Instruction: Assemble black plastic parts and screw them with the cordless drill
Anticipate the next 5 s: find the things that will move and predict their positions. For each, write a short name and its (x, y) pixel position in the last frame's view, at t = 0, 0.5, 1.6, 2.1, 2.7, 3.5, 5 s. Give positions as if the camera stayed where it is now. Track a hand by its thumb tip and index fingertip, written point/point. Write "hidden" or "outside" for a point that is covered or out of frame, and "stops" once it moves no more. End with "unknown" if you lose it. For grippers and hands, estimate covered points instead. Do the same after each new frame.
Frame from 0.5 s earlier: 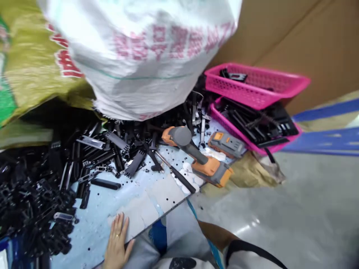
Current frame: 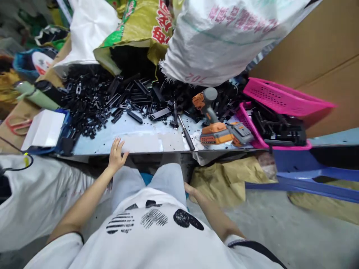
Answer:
short black plastic link: hidden hidden hidden hidden (110, 109) (125, 134) (131, 132)
long black plastic arm: hidden hidden hidden hidden hidden (144, 108) (142, 134)
left hand: (127, 152)/(124, 141) (110, 153)/(106, 145) (106, 140)/(103, 136) (87, 101)/(80, 101) (113, 112)/(112, 107) (127, 136)/(126, 132) (131, 133)/(132, 125)

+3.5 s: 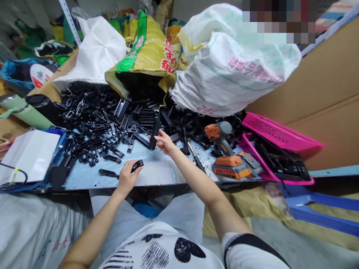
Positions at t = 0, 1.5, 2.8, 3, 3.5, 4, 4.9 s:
white sack with yellow stripe: (209, 24) (209, 24) (209, 24) (209, 24) (209, 24) (209, 24) (205, 32)
short black plastic link: (137, 165) (148, 165) hidden hidden hidden (143, 180) (143, 180)
long black plastic arm: (155, 133) (154, 163) (150, 170) (149, 172) (149, 172) (151, 170) (151, 170)
forked black plastic bar: hidden hidden (166, 175) (165, 175) (164, 174) (169, 173) (173, 172)
left hand: (140, 168)/(138, 162) (148, 166)/(149, 157) (157, 175)/(155, 166) (161, 183)/(155, 168) (158, 181)/(154, 169) (168, 147)/(169, 143) (123, 172)/(117, 164)
right hand: (154, 137)/(153, 130) (153, 167)/(149, 154) (163, 180)/(165, 175) (163, 179)/(166, 175) (162, 176)/(164, 172) (168, 174)/(169, 170) (230, 19)/(243, 18)

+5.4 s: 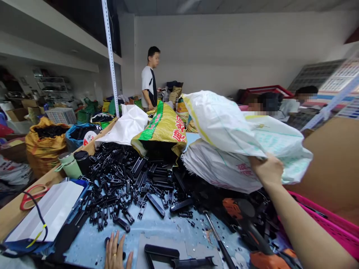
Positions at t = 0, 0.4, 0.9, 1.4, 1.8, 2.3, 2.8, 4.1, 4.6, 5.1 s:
left hand: (128, 248)/(124, 234) (129, 251)/(124, 234) (140, 249)/(137, 232) (175, 221)/(175, 219) (173, 219)/(174, 216) (161, 203)/(161, 199) (158, 198)/(159, 197) (134, 251)/(126, 231) (133, 252)/(126, 233) (132, 243)/(126, 226)

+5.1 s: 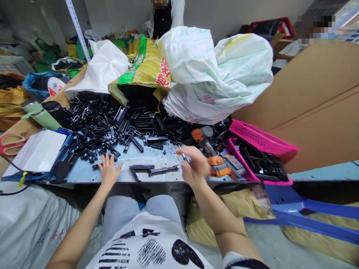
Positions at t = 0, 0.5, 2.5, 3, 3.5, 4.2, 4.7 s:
white sack with yellow stripe: (188, 56) (188, 56) outside outside outside (200, 15) (190, 51)
left hand: (122, 164)/(115, 156) (165, 152)/(167, 151) (135, 171)/(133, 161) (134, 172)/(133, 162) unknown

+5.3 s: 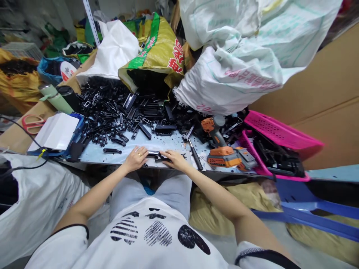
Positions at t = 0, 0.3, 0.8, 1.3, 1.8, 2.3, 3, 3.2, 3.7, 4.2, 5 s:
short black plastic link: hidden hidden hidden (158, 187) (150, 135) (148, 137) stops
long black plastic arm: (151, 154) (154, 152) (154, 165) (164, 189) (151, 132) (149, 135) stops
forked black plastic bar: (165, 159) (165, 156) (165, 169) (174, 190) (153, 130) (150, 133) stops
short black plastic link: hidden hidden hidden hidden hidden (123, 131) (146, 145) (147, 146) (149, 140) (147, 147) (143, 157)
long black plastic arm: hidden hidden hidden hidden (161, 124) (157, 141) (157, 148) (155, 144) (153, 143) (153, 154) (148, 146)
left hand: (146, 158)/(149, 151) (154, 158)/(155, 150) (153, 159)/(147, 163) unknown
right hand: (163, 161)/(159, 151) (165, 159)/(168, 151) (168, 170)/(175, 164) (155, 169)/(147, 162) (160, 119)/(158, 118) (165, 134)/(164, 132) (153, 145)/(150, 139) (154, 148)/(150, 140) (153, 147)/(152, 136) (183, 119)/(185, 113) (161, 140)/(162, 136)

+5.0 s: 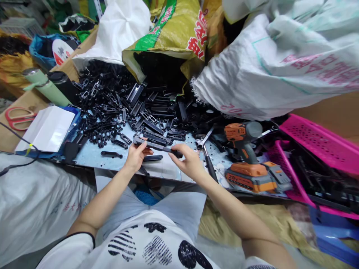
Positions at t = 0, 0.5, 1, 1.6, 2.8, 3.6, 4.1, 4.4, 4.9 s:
short black plastic link: (144, 171) (144, 171) (144, 171) (144, 171) (144, 171) (144, 171) (145, 167) (147, 168) (152, 169)
long black plastic arm: (152, 158) (156, 158) (157, 160) (156, 158) (156, 158) (156, 158) (155, 159) (156, 159) (162, 161)
forked black plastic bar: (159, 147) (168, 165) (168, 167) (172, 166) stops
left hand: (147, 142)/(149, 139) (156, 163)/(159, 154) (164, 171)/(160, 157) (168, 128)/(171, 127) (137, 132)/(139, 131) (144, 154)/(145, 155) (143, 157)/(145, 153) (143, 159)/(146, 155) (166, 170)/(166, 157)
right hand: (170, 153)/(171, 147) (172, 170)/(175, 167) (168, 169)/(172, 165) (173, 168)/(175, 163) (161, 118)/(161, 116) (162, 120)/(160, 120) (167, 152)/(168, 148) (170, 158)/(169, 156) (169, 167)/(166, 160)

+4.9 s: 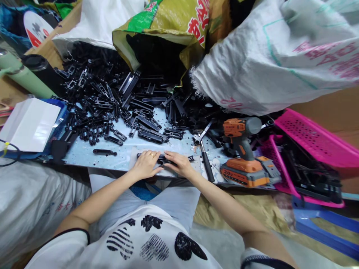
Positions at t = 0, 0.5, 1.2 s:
long black plastic arm: (158, 158) (159, 166) (154, 154)
forked black plastic bar: (171, 161) (171, 170) (165, 155)
left hand: (163, 167)/(162, 153) (160, 168)/(152, 165) (166, 167)/(160, 148)
right hand: (166, 164)/(163, 157) (172, 176)/(181, 170) (145, 127)/(146, 124)

